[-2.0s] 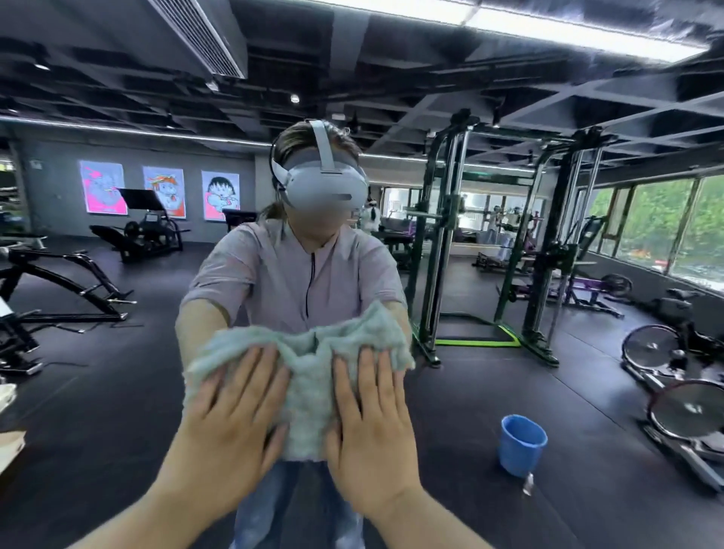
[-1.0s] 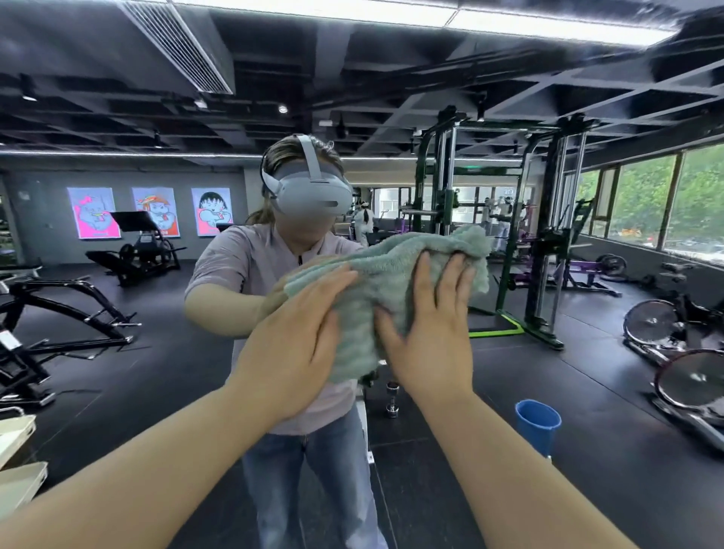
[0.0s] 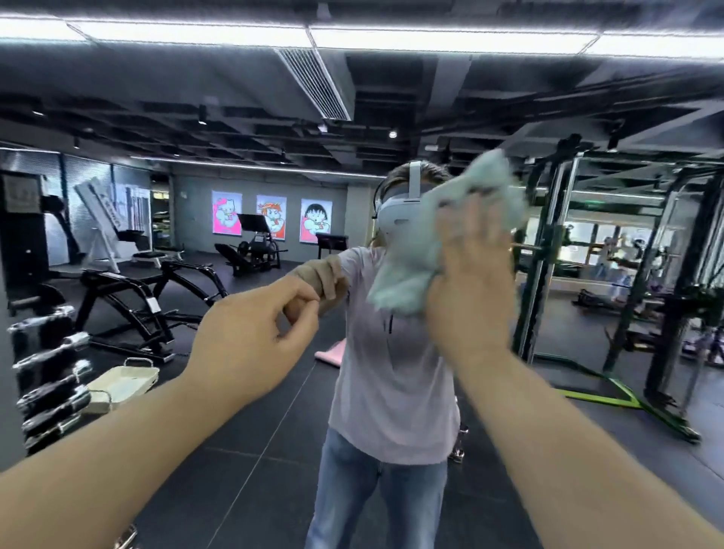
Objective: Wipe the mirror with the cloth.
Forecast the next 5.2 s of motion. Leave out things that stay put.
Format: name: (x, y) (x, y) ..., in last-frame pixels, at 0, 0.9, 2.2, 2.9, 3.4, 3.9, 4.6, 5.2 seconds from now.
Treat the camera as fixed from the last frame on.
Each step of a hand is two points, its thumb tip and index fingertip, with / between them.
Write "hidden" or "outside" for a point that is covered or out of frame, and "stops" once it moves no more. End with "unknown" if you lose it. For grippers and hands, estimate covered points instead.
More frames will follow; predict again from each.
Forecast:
light green cloth: (443, 226) (225, 345) (424, 222) (531, 350) (462, 362) (318, 409) (450, 323) (490, 374)
left hand: (313, 308)/(314, 295) (202, 357)/(204, 345) (410, 245)/(370, 187) (513, 384)/(526, 329) (434, 392)/(416, 336) (346, 401)/(300, 342) (464, 330)/(471, 269) (502, 384)/(511, 320)
right hand: (454, 268)/(453, 205) (248, 351)/(246, 295) (450, 242)/(483, 179) (567, 401)/(630, 370) (492, 384)/(514, 334) (380, 487)/(363, 429) (592, 466)/(585, 407) (636, 494)/(621, 500)

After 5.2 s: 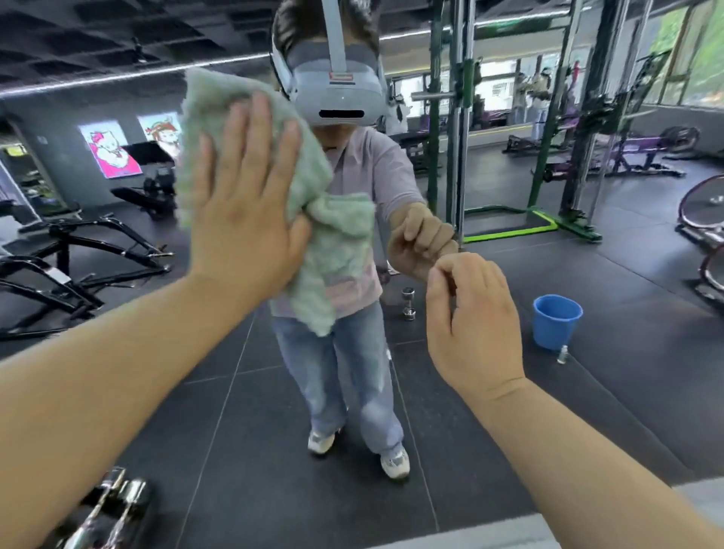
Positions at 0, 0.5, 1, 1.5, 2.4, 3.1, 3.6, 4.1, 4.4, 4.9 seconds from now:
light green cloth: (277, 192) (135, 295) (205, 399) (289, 404) (282, 394) (214, 369) (43, 307) (247, 407) (380, 339) (378, 393)
left hand: (300, 201)/(275, 110) (165, 289)/(158, 224) (227, 402)/(246, 355) (309, 411)/(322, 370) (288, 396)/(287, 346) (206, 390)/(163, 349) (56, 330)/outside (245, 436)/(234, 393) (339, 365)/(348, 333) (343, 407)/(329, 394)
right hand: (442, 268)/(438, 280) (345, 311)/(346, 326) (310, 352)/(311, 364) (329, 384)/(345, 399) (290, 384)/(274, 345) (217, 391)/(194, 355) (63, 326)/(2, 286) (249, 417)/(250, 387) (369, 333)/(380, 291) (350, 412)/(345, 369)

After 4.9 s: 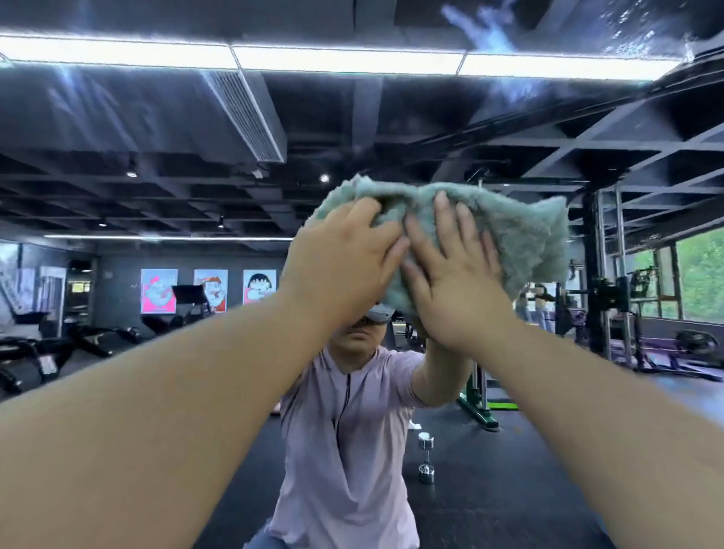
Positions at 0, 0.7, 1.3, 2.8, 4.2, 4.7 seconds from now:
light green cloth: (436, 238) (374, 224) (272, 295) (272, 334) (388, 405) (350, 499)
left hand: (389, 253)/(369, 257) (326, 234)/(307, 171) (206, 320)/(206, 268) (94, 405)/(32, 455) (82, 432)/(36, 477) (100, 469)/(49, 516)
right hand: (397, 265)/(396, 214) (345, 244)/(329, 190) (249, 322)/(238, 259) (182, 388)/(186, 333) (345, 405)/(350, 345) (304, 532)/(288, 459)

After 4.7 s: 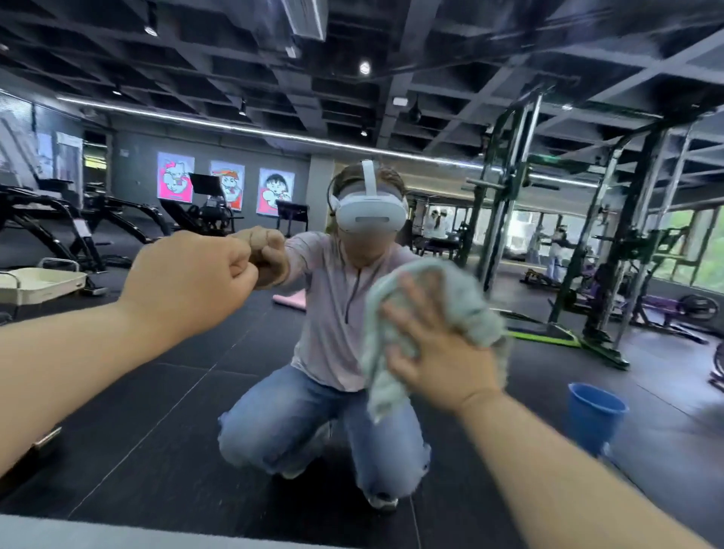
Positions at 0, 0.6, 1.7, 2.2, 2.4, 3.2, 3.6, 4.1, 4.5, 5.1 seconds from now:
light green cloth: (430, 326) (591, 308) (526, 146) (386, 315) (483, 247) (438, 469) (422, 449) (345, 341) (363, 320) (450, 343)
left hand: (237, 262)/(215, 279) (357, 317)/(364, 324) (284, 199)/(263, 214) (221, 334)/(195, 357) (253, 340)/(232, 358) (375, 423)/(355, 438) (386, 481)/(393, 470) (356, 384)/(362, 344) (384, 371)/(389, 320) (462, 403)/(485, 372)
right hand: (389, 343)/(377, 291) (541, 288)/(586, 245) (445, 151)/(467, 97) (345, 320)/(338, 272) (430, 234)/(456, 189) (396, 486)/(391, 438) (407, 479)/(411, 419) (405, 485)/(419, 436) (435, 514)/(431, 519) (489, 526)/(494, 517)

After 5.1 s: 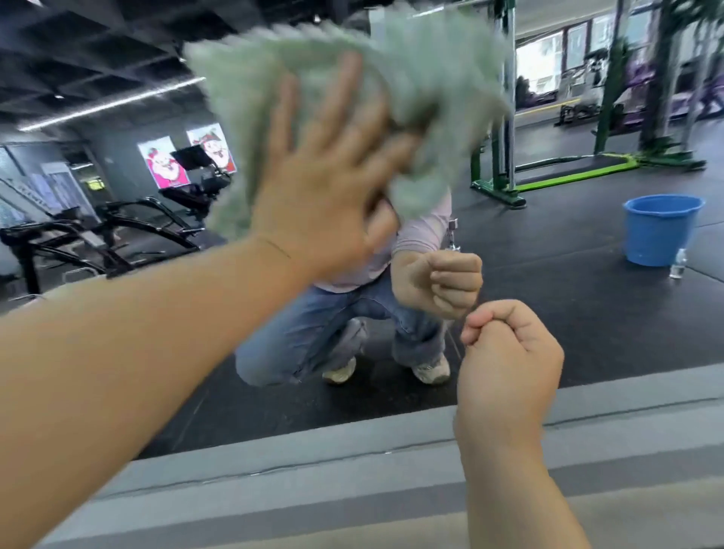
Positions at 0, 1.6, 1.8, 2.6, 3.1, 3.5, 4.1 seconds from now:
light green cloth: (345, 119) (342, 388) (293, 346) (185, 299) (258, 368) (150, 154) (255, 455)
left hand: (397, 204)/(417, 145) (342, 433)/(364, 400) (290, 353)/(317, 313) (185, 281)/(208, 221) (276, 405)/(291, 378) (177, 188)/(194, 128) (244, 488)/(273, 468)
right hand: (479, 343)/(468, 326) (378, 405)/(363, 395) (346, 409)/(332, 396) (264, 337)/(217, 324) (304, 391)/(278, 385) (230, 210)/(171, 177) (318, 469)/(293, 473)

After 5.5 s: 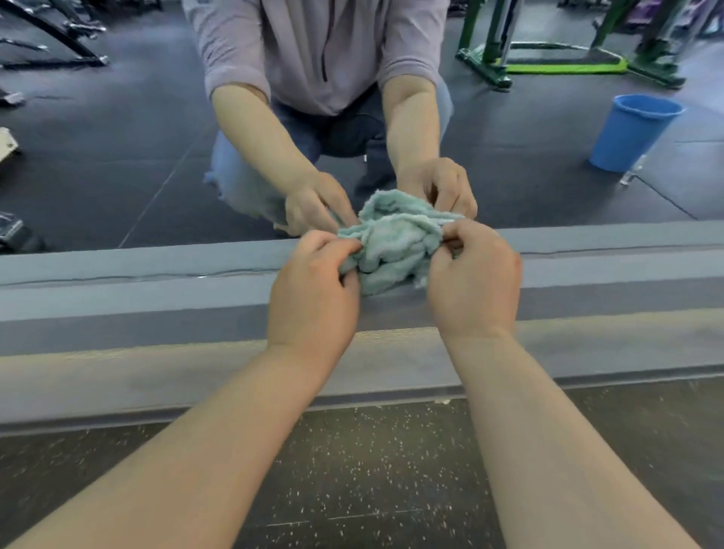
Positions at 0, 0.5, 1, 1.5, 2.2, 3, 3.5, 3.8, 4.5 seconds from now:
light green cloth: (391, 247) (488, 196) hidden hidden hidden hidden hidden hidden hidden
left hand: (345, 263)/(354, 236) (423, 227)/(467, 186) unknown
right hand: (452, 240)/(435, 233) (547, 194)/(519, 177) unknown

